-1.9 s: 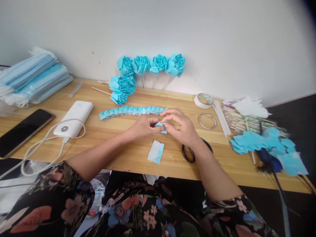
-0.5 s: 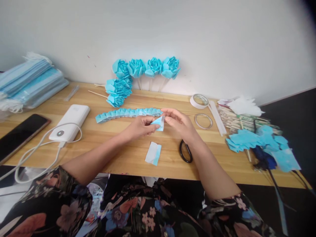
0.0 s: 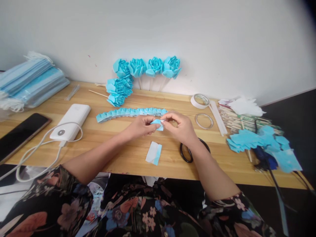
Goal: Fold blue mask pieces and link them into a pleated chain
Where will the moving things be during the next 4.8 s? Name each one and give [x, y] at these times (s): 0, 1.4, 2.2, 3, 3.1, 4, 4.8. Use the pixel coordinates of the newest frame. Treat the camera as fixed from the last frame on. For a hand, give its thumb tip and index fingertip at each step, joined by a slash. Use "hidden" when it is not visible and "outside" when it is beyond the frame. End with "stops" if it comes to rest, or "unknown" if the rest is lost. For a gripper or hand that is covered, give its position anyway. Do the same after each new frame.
small folded blue mask piece: [158, 124] [156, 121] stops
left hand: [160, 126]/[154, 129] [162, 121]/[155, 126] [158, 118]/[154, 123] stops
right hand: [163, 121]/[161, 121] [164, 120]/[155, 120] [161, 121]/[162, 122] [160, 122]/[159, 112] [159, 122]/[158, 112] [159, 121]/[161, 122] [162, 119]/[162, 122]

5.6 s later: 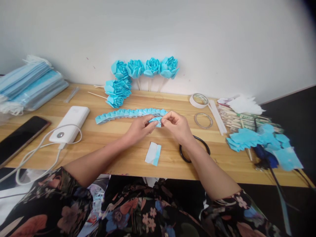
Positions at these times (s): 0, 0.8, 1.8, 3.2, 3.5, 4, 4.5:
right hand: [161, 120]/[164, 122] [158, 120]/[159, 122] [158, 121]/[160, 124] [159, 122]/[162, 124] [158, 122]/[161, 124] [190, 108]/[187, 106] [181, 133]/[182, 131]

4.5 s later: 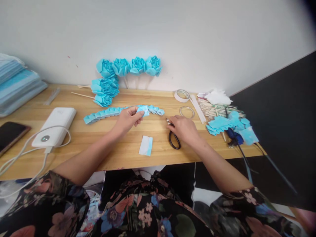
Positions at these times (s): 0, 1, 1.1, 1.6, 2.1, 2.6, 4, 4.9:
small folded blue mask piece: [144, 111] [147, 117] [149, 119] [150, 122] [148, 122] [148, 121] [147, 117] [145, 117]
left hand: [145, 112]/[141, 118] [149, 118]/[143, 125] [149, 120]/[145, 126] [151, 122]/[146, 128] [151, 122]/[146, 128] [150, 121]/[144, 128] [152, 122]/[150, 122] [149, 119]/[145, 123]
right hand: [169, 124]/[170, 123] [175, 115]/[172, 114] [168, 116]/[164, 116] [158, 118]/[155, 118] [156, 121]/[151, 120] [154, 122]/[150, 122] [154, 118]/[151, 118] [153, 119]/[149, 119]

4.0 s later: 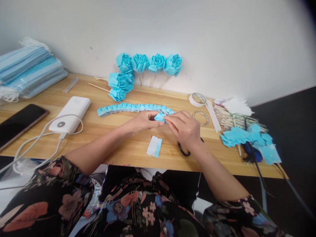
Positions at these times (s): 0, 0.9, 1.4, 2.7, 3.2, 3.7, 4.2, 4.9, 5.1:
small folded blue mask piece: [160, 118] [158, 117] [157, 115] [160, 111] [163, 112] [162, 114] stops
left hand: [165, 124]/[162, 123] [163, 120]/[157, 124] [160, 118]/[154, 122] [161, 115]/[156, 117] [160, 111]/[158, 112] [164, 112]/[160, 112] [162, 116]/[154, 119] stops
right hand: [168, 120]/[164, 119] [167, 121]/[162, 120] [166, 122]/[160, 119] [163, 116]/[160, 106] [165, 116]/[162, 105] [163, 118]/[160, 107] [191, 118]/[187, 116] [181, 124]/[179, 125] [182, 123]/[179, 124]

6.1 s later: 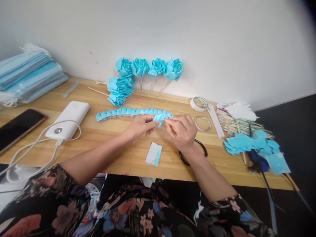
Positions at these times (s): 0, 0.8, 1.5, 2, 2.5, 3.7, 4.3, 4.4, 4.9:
small folded blue mask piece: [159, 118] [159, 119] [161, 118] [164, 120] [163, 120] [162, 119] [162, 120] [162, 121] [163, 124]
left hand: [160, 122]/[153, 128] [162, 122]/[153, 129] [162, 122]/[155, 128] [162, 122]/[158, 122] [162, 124]/[157, 124] [162, 122]/[156, 123] [163, 124]/[156, 125] [164, 126]/[156, 126] [165, 129]/[156, 129]
right hand: [169, 121]/[164, 122] [166, 122]/[161, 123] [168, 119]/[167, 110] [165, 122]/[165, 109] [163, 123]/[162, 110] [162, 124]/[160, 112] [164, 122]/[161, 113] [163, 122]/[161, 113] [166, 120]/[163, 113]

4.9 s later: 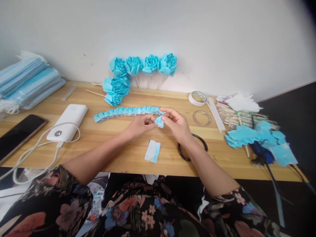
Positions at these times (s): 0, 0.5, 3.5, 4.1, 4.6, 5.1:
small folded blue mask piece: [159, 121] [158, 116] [152, 107] [153, 107] [151, 114] [152, 116]
left hand: [161, 126]/[153, 126] [159, 120]/[152, 123] [152, 111]/[147, 114] [148, 104]/[149, 109] [153, 113]/[149, 114] [154, 113]/[151, 116]
right hand: [162, 117]/[160, 110] [160, 120]/[158, 110] [189, 130]/[185, 124] [155, 109]/[156, 94] [153, 116]/[152, 101] [153, 115]/[153, 105]

